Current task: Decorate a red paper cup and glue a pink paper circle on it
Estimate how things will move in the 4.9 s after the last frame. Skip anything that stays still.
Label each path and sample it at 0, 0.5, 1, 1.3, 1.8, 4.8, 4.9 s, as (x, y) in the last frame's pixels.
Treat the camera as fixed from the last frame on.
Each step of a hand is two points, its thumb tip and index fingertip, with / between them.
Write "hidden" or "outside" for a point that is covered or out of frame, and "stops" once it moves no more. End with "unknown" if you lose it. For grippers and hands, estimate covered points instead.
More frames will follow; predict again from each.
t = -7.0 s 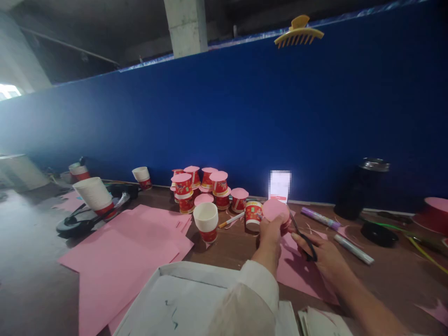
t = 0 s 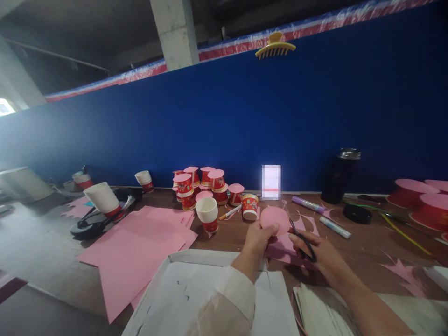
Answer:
pink paper circle: (274, 220) (274, 220) (272, 219) (272, 219) (271, 219) (262, 210) (262, 210)
left hand: (282, 222)/(276, 225) (280, 222)/(273, 224) (276, 220)/(271, 223) (275, 219)/(270, 223) (274, 219)/(269, 222) (268, 217)/(262, 221) (268, 217)/(262, 220)

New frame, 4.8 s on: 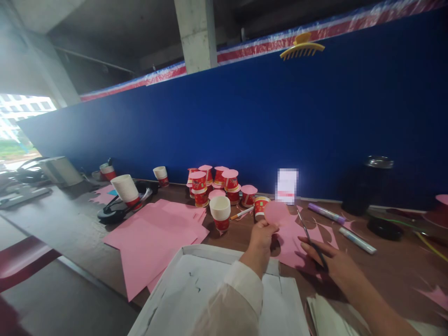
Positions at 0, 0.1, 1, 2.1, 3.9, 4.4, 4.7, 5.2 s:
pink paper circle: (277, 214) (277, 213) (279, 216) (279, 218) (272, 218) (284, 220) (301, 232) (302, 243)
black-handled scissors: hidden hidden (290, 248) (290, 248) (289, 249) (353, 249) (363, 253) (348, 246)
left hand: (283, 221)/(275, 225) (283, 221)/(275, 224) (287, 219)/(280, 225) (287, 221)/(281, 226) (275, 216)/(270, 223) (281, 219)/(275, 227) (294, 232)/(286, 230) (293, 245)/(289, 233)

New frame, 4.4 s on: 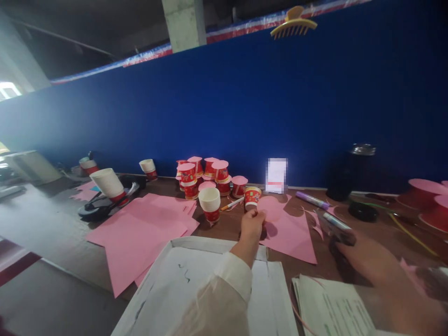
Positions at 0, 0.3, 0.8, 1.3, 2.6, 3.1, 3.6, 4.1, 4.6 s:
pink paper circle: (270, 208) (286, 219) (287, 229) stops
black-handled scissors: (335, 233) (344, 237) (331, 231) stops
white glue stick: (337, 222) (337, 222) (337, 222) hidden (297, 226) (288, 218) (269, 208) (281, 215) (273, 213)
left hand: (270, 208)/(264, 216) (282, 220)/(274, 218) (281, 231)/(277, 220) (279, 235)/(280, 231) (302, 230)/(299, 222) (291, 220)/(286, 216) (276, 210)/(271, 206) (286, 217)/(284, 214) (278, 216)/(276, 213)
right hand: (333, 239)/(333, 239) (337, 241)/(337, 243) (348, 226)/(355, 220) unknown

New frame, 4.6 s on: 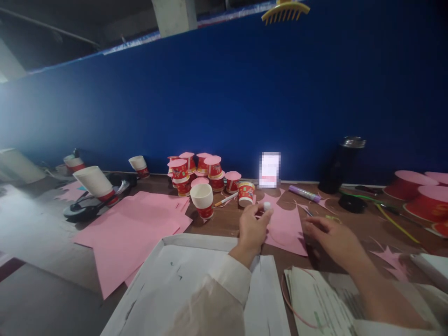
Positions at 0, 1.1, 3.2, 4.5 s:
white glue stick: (265, 207) (282, 221) hidden (333, 214)
purple glue stick: (306, 194) (306, 194) (304, 216) (340, 211)
purple glue stick cap: (293, 189) (293, 189) (287, 224) (290, 231)
left hand: (271, 210)/(269, 207) (284, 219)/(283, 218) (296, 229)/(284, 205) (291, 226)/(283, 234)
right hand: (305, 222)/(303, 222) (281, 227)/(279, 226) (307, 208)/(308, 215) (327, 198)/(330, 214)

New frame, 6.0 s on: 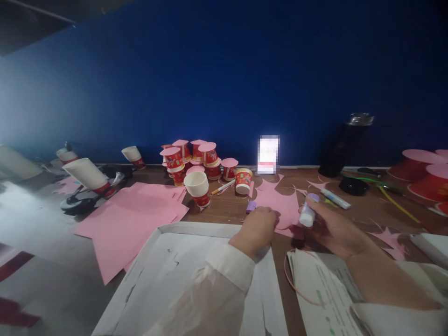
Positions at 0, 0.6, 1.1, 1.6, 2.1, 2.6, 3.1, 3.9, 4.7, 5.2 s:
purple glue stick: (309, 210) (304, 207) (306, 207) (290, 206) (284, 208) (309, 203) (287, 212) (294, 212) (290, 204) (282, 205)
left hand: (276, 221)/(279, 222) (289, 225)/(279, 222) (278, 212)/(276, 217) (270, 212)/(272, 214) stops
right hand: (302, 201)/(307, 205) (299, 195)/(304, 202) (294, 198)/(297, 209) (281, 207)/(287, 213) (275, 209)/(278, 210) (297, 204)/(298, 209) (284, 214)/(277, 209) (289, 213)/(290, 214) (281, 209)/(285, 209) (274, 210)/(283, 214)

